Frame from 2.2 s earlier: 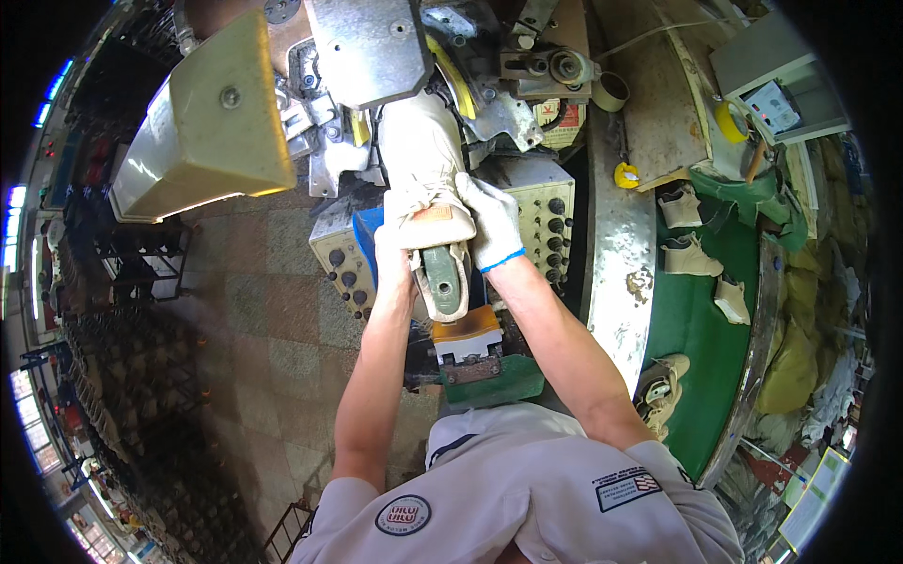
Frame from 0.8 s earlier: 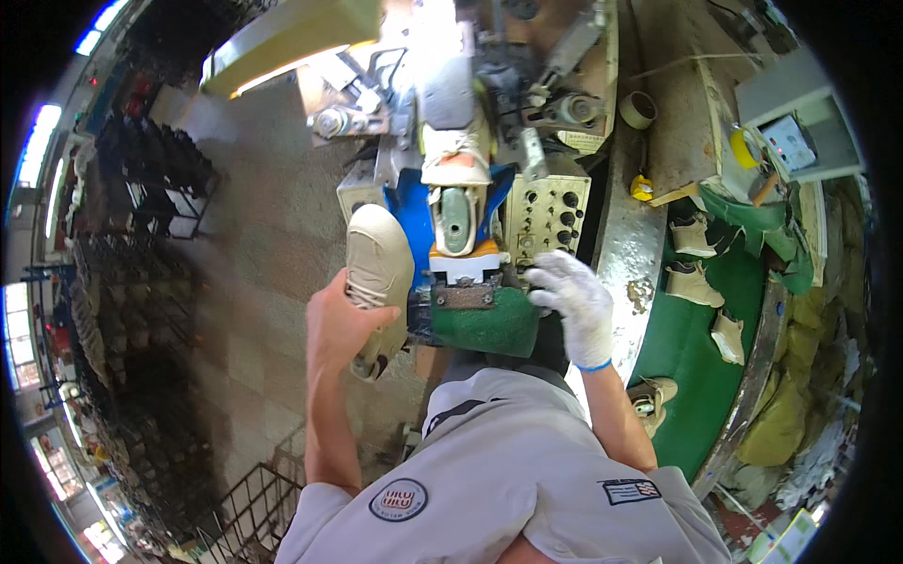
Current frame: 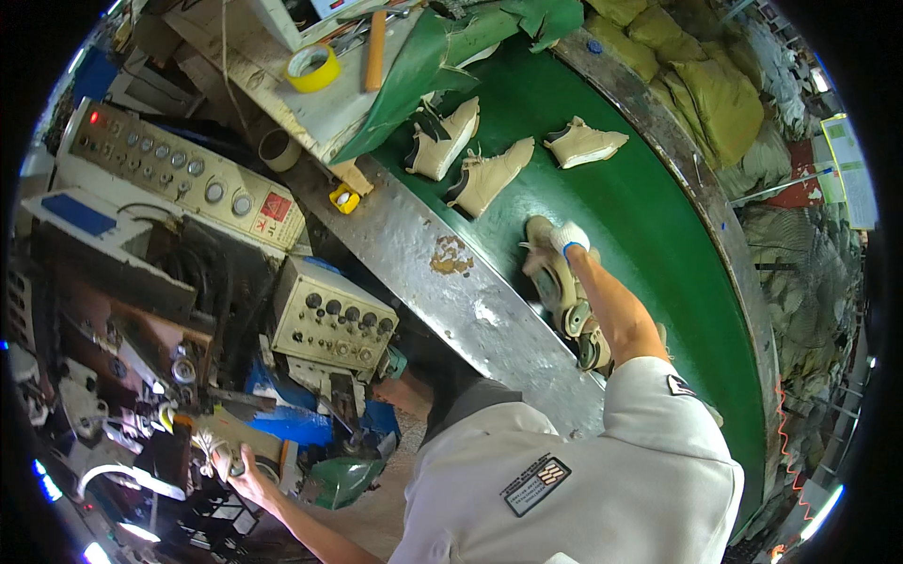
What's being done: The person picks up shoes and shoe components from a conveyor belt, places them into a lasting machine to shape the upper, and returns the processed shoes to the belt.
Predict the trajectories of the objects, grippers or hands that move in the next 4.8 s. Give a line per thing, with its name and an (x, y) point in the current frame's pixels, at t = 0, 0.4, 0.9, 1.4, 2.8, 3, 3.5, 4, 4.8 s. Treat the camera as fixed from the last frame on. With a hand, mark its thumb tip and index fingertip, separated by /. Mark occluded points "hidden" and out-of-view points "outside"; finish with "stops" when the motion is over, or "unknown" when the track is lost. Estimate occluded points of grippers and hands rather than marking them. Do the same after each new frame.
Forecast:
beige lace-up shoe: (237, 446) (226, 441) hidden hidden hidden (314, 428) (305, 450) (299, 484) (537, 243)
beige lace-up shoe: (490, 176) (499, 174) (388, 311) (257, 439) (218, 433) (218, 433) (218, 433) (218, 433) (223, 449)
left hand: (243, 445)/(216, 447) (242, 457)/(217, 458) (263, 435)/(262, 429) (242, 426)/(239, 417) (272, 440)/(275, 430) (322, 435)/(317, 439) (313, 452)/(309, 452) (247, 490)/(246, 466) (234, 457)/(218, 459)
right hand: (547, 224)/(558, 226) (483, 176)/(494, 177) (432, 274)/(399, 287) (254, 404)/(250, 388) (264, 373)/(266, 365) (337, 354)/(331, 346) (328, 375)/(324, 363) (274, 454)/(267, 446) (549, 196)/(561, 210)

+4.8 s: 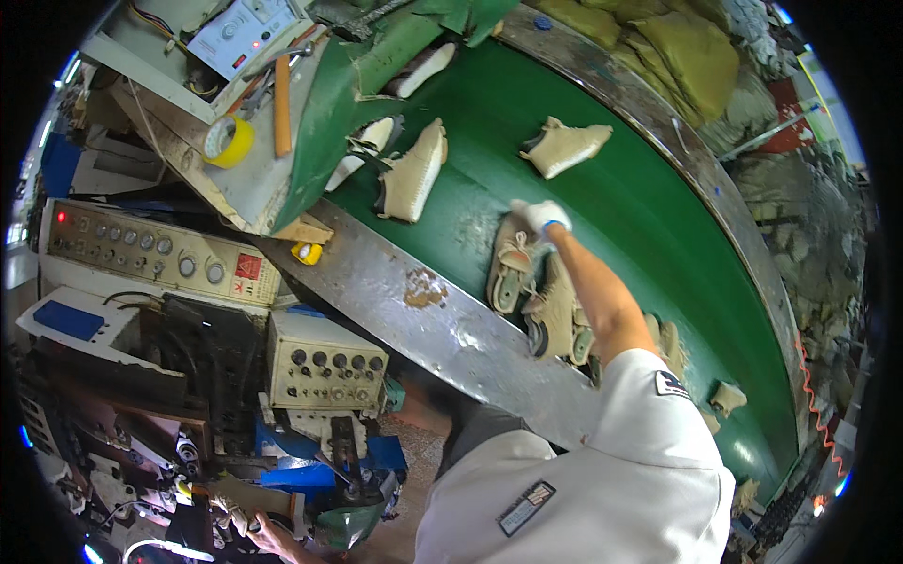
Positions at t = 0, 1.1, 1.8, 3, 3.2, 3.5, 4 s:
beige lace-up shoe: (514, 259) (529, 282) stops
beige lace-up shoe: (240, 505) hidden hidden hidden hidden (344, 472) (353, 498)
beige lace-up shoe: (566, 147) (369, 356) (251, 487) (236, 471) stops
left hand: (252, 510)/(238, 513) (278, 415)/(273, 398) (243, 483)/(232, 475) (248, 477)/(256, 458) (316, 481)/(310, 473) (373, 471)/(344, 469) (364, 488)/(346, 481)
right hand: (519, 206)/(536, 217) (384, 325)/(354, 339) (241, 470)/(238, 457) (235, 449)/(241, 444) (272, 434)/(276, 422) (325, 415)/(324, 405) (312, 431)/(312, 422)

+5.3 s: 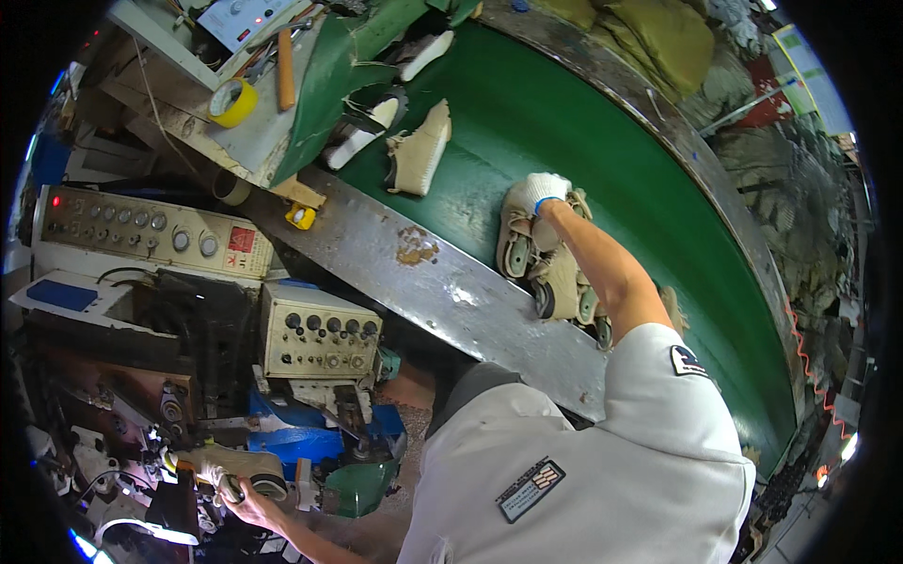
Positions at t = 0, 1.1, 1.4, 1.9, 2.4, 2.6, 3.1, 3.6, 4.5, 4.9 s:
beige lace-up shoe: (237, 472) hidden hidden hidden hidden hidden hidden (337, 424) (320, 439) (575, 265)
beige lace-up shoe: (419, 149) (339, 369) (290, 427) (237, 445) (237, 450) (234, 451) (230, 453) (231, 470) (231, 470) (239, 478)
left hand: (239, 480)/(223, 490) (250, 426)/(256, 407) (249, 460)/(244, 454) (222, 472)/(212, 468) (240, 464)/(239, 450) (244, 459)/(241, 445) (241, 462)/(248, 439) (343, 433)/(335, 442) (249, 522)/(236, 513) (257, 468)/(235, 478)
right hand: (510, 196)/(529, 189) (309, 363)/(305, 370) (248, 436)/(243, 424) (208, 440)/(204, 427) (220, 433)/(222, 423) (222, 431)/(226, 425) (228, 419)/(239, 412) (327, 369)/(326, 362) (302, 435)/(299, 442) (595, 245)/(573, 249)

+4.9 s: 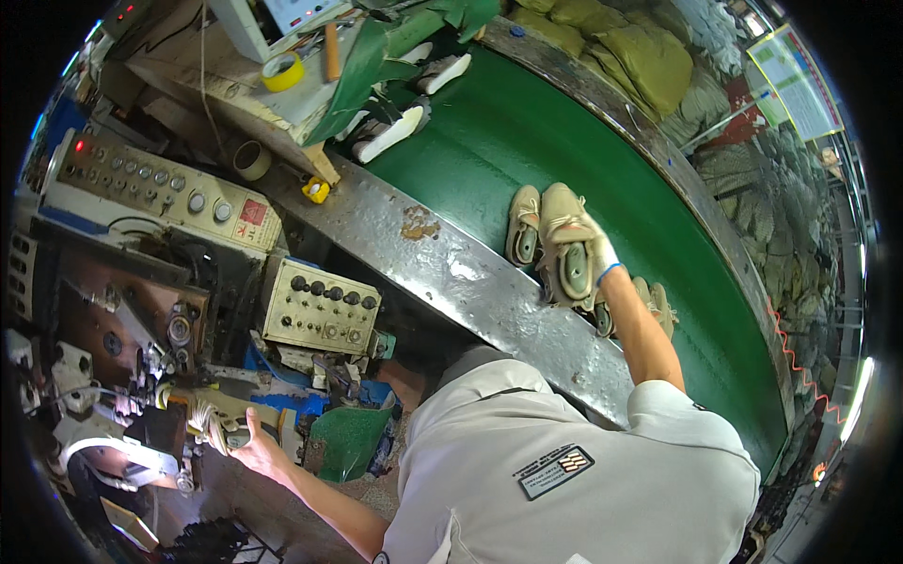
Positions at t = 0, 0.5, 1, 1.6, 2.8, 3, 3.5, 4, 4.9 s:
beige lace-up shoe: (226, 420) (223, 414) (495, 254) (598, 238) hidden hidden hidden hidden hidden
black and grey hiking shoe: (387, 131) (387, 131) (387, 131) (387, 131) (407, 143) (408, 182) (338, 303) (251, 405) (227, 398)
left hand: (247, 409)/(220, 424) (232, 423)/(232, 420) (404, 328)/(425, 321) (314, 400)/(300, 405) (312, 410)/(310, 415) (314, 406)/(310, 413) (289, 392)/(293, 386) (224, 421)/(221, 413) (221, 417)/(235, 398)
right hand: (584, 218)/(565, 222) (561, 238)/(572, 229) (535, 206)/(494, 202) (581, 214)/(591, 209) (406, 145)/(399, 150) (428, 182)/(408, 186) (341, 288)/(329, 305) (244, 380)/(240, 374) (224, 376)/(226, 381)

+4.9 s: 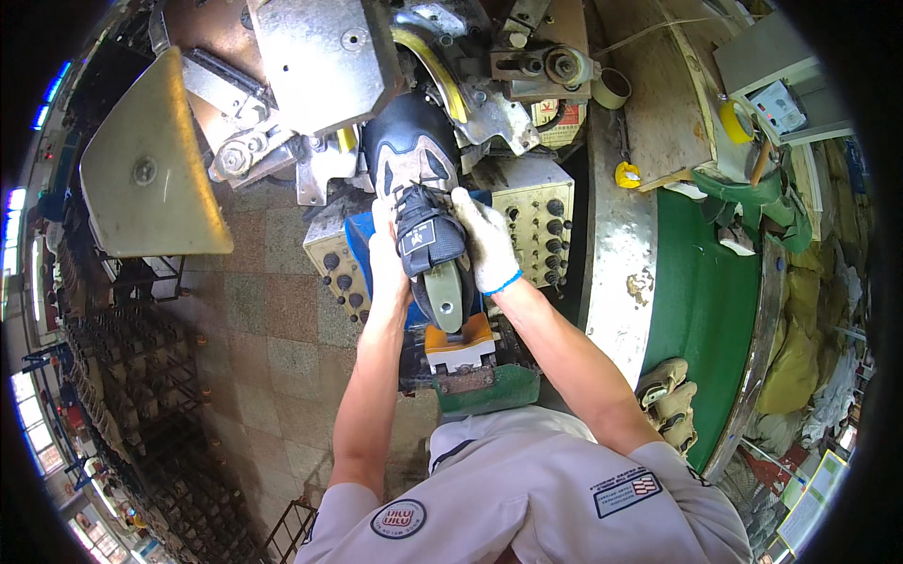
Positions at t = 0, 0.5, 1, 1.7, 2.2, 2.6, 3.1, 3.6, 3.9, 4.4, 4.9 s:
left hand: (374, 206)/(412, 211) (382, 204)/(416, 211) (392, 210)/(419, 213) (380, 208)/(416, 212) (384, 208)/(417, 223) (392, 217)/(425, 221) (371, 238)/(383, 219) (466, 249)/(394, 222) (459, 249)/(404, 226) (457, 251)/(396, 228) (461, 239)/(406, 214)
right hand: (457, 194)/(437, 193) (462, 189)/(439, 194) (462, 186)/(443, 194) (456, 191)/(435, 189) (458, 190)/(433, 195) (462, 187)/(446, 199) (513, 221)/(499, 207) (532, 335)/(538, 295) (556, 327)/(556, 291) (568, 310)/(563, 278) (594, 306)/(588, 276)

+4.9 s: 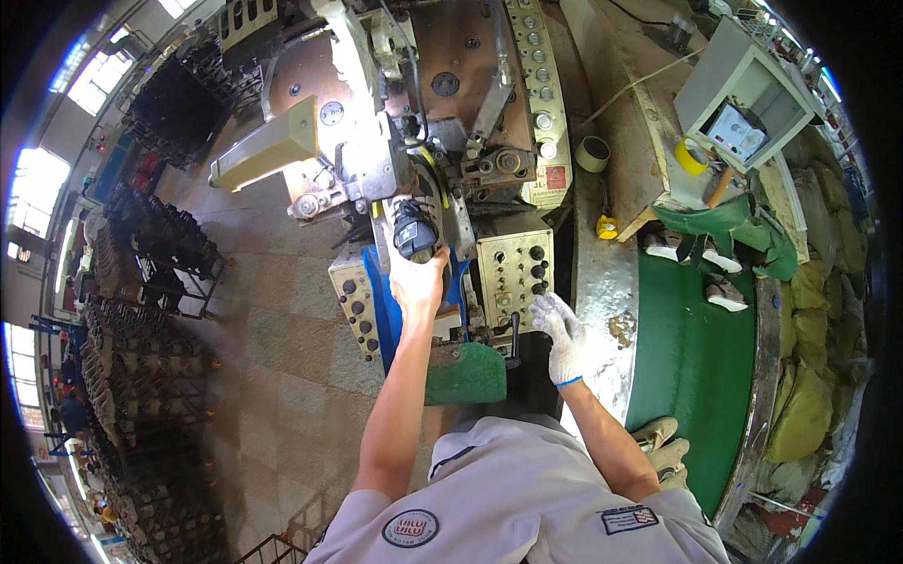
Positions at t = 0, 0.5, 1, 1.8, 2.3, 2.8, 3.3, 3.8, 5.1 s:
black and grey hiking shoe: (413, 223) (499, 322) (570, 361) (645, 362) (660, 360) stops
black and grey hiking shoe: (725, 293) (725, 293) (725, 293) (725, 293) (725, 293) (726, 307) (652, 314) (482, 288) (418, 235)
left hand: (442, 253)/(407, 236) (433, 333)/(477, 320) (561, 331)/(560, 299) (618, 298)/(607, 294) (469, 340)/(460, 330) (473, 337)/(465, 330) (530, 290)/(523, 284) (439, 254)/(442, 251) (393, 243)/(417, 243)
right hand: (551, 311)/(550, 293) (568, 274)/(525, 242) (612, 353)/(595, 297) (661, 337)/(652, 313) (670, 320)/(674, 331) (720, 301)/(719, 310) (661, 325)/(645, 312) (517, 273)/(503, 261) (444, 225)/(437, 224)

